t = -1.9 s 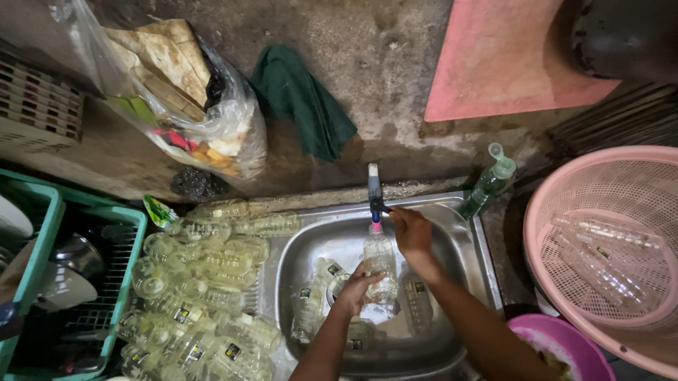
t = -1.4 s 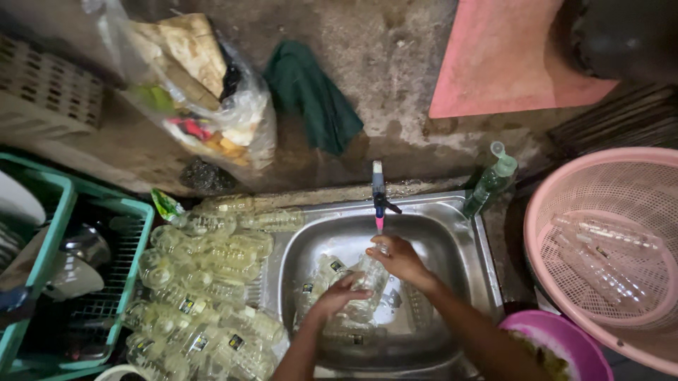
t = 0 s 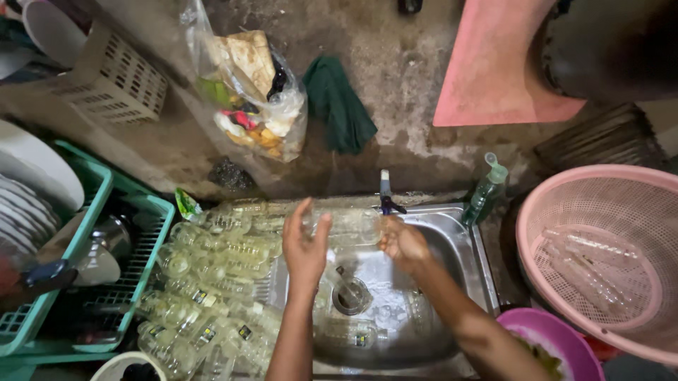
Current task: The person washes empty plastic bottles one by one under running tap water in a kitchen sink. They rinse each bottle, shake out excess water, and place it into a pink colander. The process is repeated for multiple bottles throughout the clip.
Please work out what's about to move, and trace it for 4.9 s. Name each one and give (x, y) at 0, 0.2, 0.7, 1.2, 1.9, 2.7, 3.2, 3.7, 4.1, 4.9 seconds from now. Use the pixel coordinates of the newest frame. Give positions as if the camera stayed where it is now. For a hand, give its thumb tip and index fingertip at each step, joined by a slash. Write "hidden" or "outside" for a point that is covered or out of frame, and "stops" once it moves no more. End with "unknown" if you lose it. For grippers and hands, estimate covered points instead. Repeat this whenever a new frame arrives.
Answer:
clear plastic bottle: (344, 228) (349, 226) (347, 264) (341, 255) (328, 231) (353, 250) (376, 268) (387, 264) (384, 269) (393, 276)
left hand: (327, 216)/(309, 199) (325, 221)/(306, 202) (315, 259)/(342, 250) (327, 270)/(301, 245) (289, 236)/(291, 230) (357, 255)/(345, 228) (380, 298)/(357, 269) (384, 267)/(377, 263) (367, 246)/(382, 258) (376, 252)/(391, 262)
right hand: (390, 220)/(383, 218) (396, 216)/(385, 215) (362, 233)/(354, 213) (388, 230)/(372, 227) (372, 199)/(372, 181) (370, 252)/(358, 248) (381, 260)/(378, 248) (396, 230)/(385, 240) (393, 233)/(385, 237) (397, 244)/(391, 241)

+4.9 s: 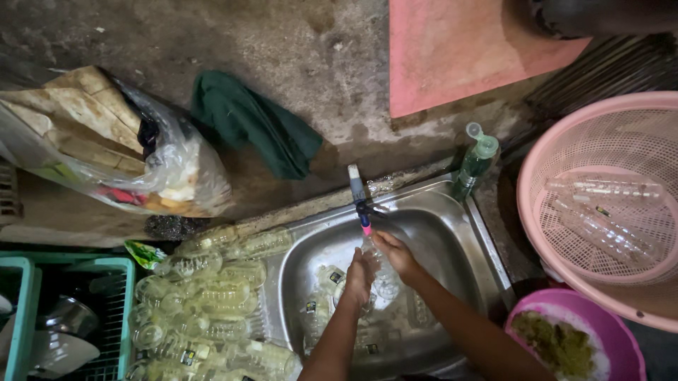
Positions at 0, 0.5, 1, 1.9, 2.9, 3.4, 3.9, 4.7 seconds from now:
clear plastic bottle: (380, 272) (376, 273) (377, 266) (408, 255) (593, 261) (610, 257) (579, 255) (579, 255)
clear plastic bottle: (420, 309) (420, 309) (420, 309) (420, 309) (420, 309) (420, 309) (420, 309) (399, 281)
left hand: (357, 247)/(376, 250) (358, 260)/(377, 265) (354, 252)/(380, 246) (371, 252)/(383, 246) (555, 271)/(552, 238) (577, 271)/(578, 232) (464, 247)/(463, 238) (342, 325)/(342, 318)
right hand: (377, 238)/(370, 234) (374, 261)/(377, 252) (373, 299)/(380, 260) (429, 269)/(455, 234) (598, 269)/(655, 261) (608, 265)/(669, 252) (512, 257)/(522, 246) (391, 302)/(418, 273)

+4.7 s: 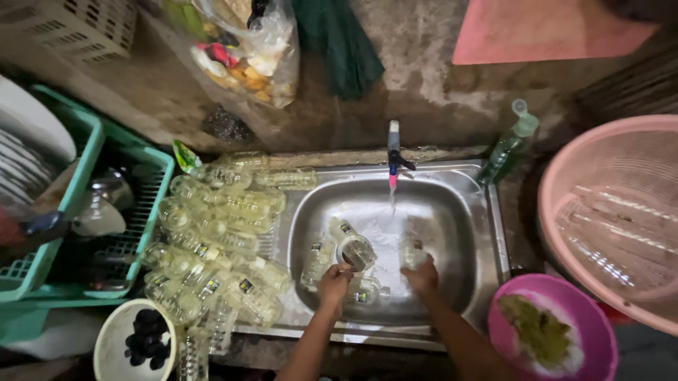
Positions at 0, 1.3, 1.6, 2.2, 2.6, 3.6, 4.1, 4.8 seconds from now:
clear plastic bottle: (413, 251) (396, 224) (396, 222) (395, 221) (396, 239) (364, 217) (374, 213) (372, 212)
left hand: (350, 274)/(351, 269) (404, 234)/(387, 224) (403, 231)/(385, 222) (405, 238)/(387, 227) (404, 242)/(389, 230) (334, 217)/(361, 226) (375, 212)/(354, 191) (370, 203)/(349, 188)
right hand: (399, 270)/(431, 253) (394, 255)/(398, 230) (394, 251)/(398, 226) (395, 256)/(400, 228) (392, 199)/(397, 188) (378, 199)/(380, 187) (396, 223)/(391, 218) (400, 217)/(398, 214)

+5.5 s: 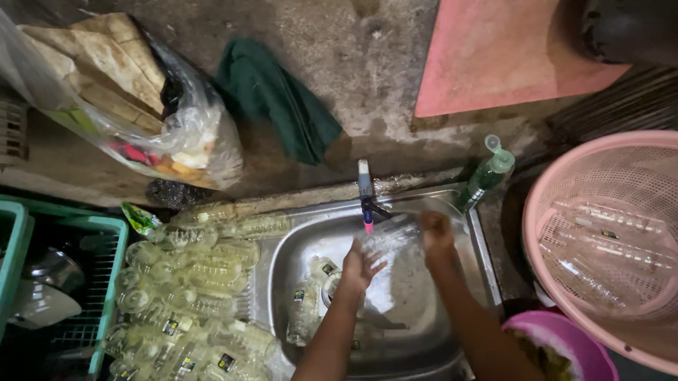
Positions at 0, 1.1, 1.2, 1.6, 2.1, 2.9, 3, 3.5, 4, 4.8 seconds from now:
clear plastic bottle: (392, 238) (371, 268) (371, 268) (367, 266) (344, 259) (337, 273) (332, 272) (334, 276) (419, 302) (616, 300)
left hand: (357, 238)/(369, 239) (364, 280)/(373, 278) (364, 280)/(373, 278) (347, 273)/(358, 277) (337, 267)/(311, 256) (321, 285)/(306, 273) (327, 287)/(296, 269) (341, 302)/(298, 278) (450, 332)/(401, 297) (613, 319)/(614, 276)
right hand: (435, 217)/(431, 222) (365, 244)/(374, 229) (365, 244)/(371, 232) (369, 243)/(379, 226) (382, 242)/(377, 248) (384, 239)/(378, 230) (376, 246)/(366, 245) (364, 258)/(353, 259) (433, 267)/(406, 267) (643, 285)/(630, 268)

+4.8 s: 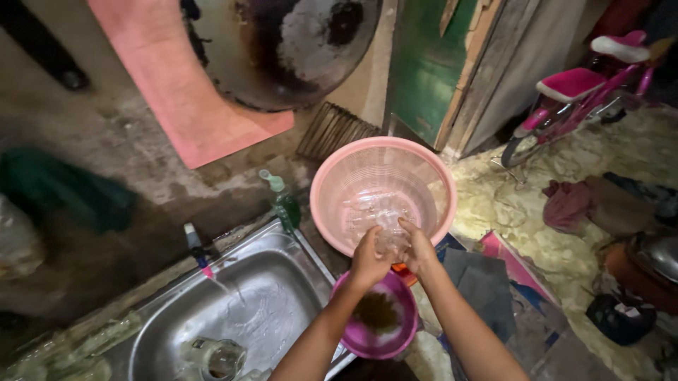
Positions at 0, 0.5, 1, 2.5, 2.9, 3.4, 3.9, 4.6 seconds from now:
clear plastic bottle: (391, 239) (396, 227) (390, 220) stops
clear plastic bottle: outside outside outside (214, 298) (220, 288) (218, 300) (221, 311) (216, 309)
left hand: (394, 251)/(379, 225) (398, 242)/(382, 215) (291, 330)/(282, 323) (239, 327)/(209, 311) (248, 316)/(218, 301) (259, 327)/(224, 318) (267, 334)/(244, 326) (268, 329)/(244, 326)
right hand: (402, 222)/(401, 218) (416, 216)/(423, 211) (306, 272)/(297, 272) (274, 268)/(271, 274) (277, 256)/(270, 257) (257, 276)/(251, 271) (242, 302)/(241, 297) (234, 298)/(235, 293)

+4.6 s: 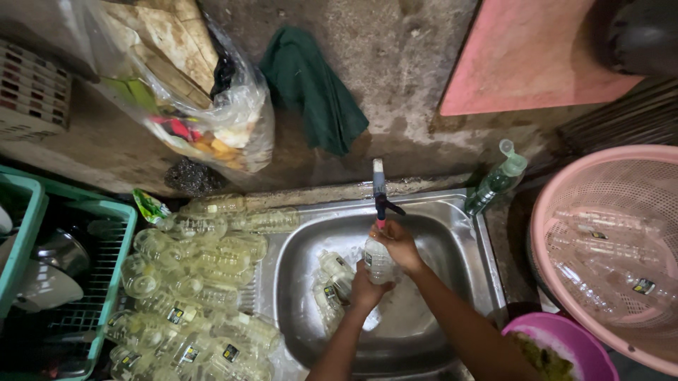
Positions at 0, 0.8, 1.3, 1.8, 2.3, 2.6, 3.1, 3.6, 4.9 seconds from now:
clear plastic bottle: (379, 259) (361, 262) (339, 266) (335, 266) (353, 263) (349, 250) (375, 237) (378, 241) (380, 251)
left hand: (395, 284)/(370, 264) (359, 281)/(339, 255) (304, 272)/(321, 267) (331, 273)/(303, 254) (367, 276)/(325, 249) (349, 254)/(317, 235) (344, 241)/(349, 242) (349, 244)/(354, 245) (392, 279)/(372, 258)
right hand: (375, 234)/(376, 229) (391, 232)/(387, 227) (375, 226)/(376, 216) (380, 242)/(370, 239) (381, 249)/(370, 245) (385, 241)/(375, 244) (416, 221)/(411, 215) (404, 222)/(401, 217) (378, 228)/(376, 223)

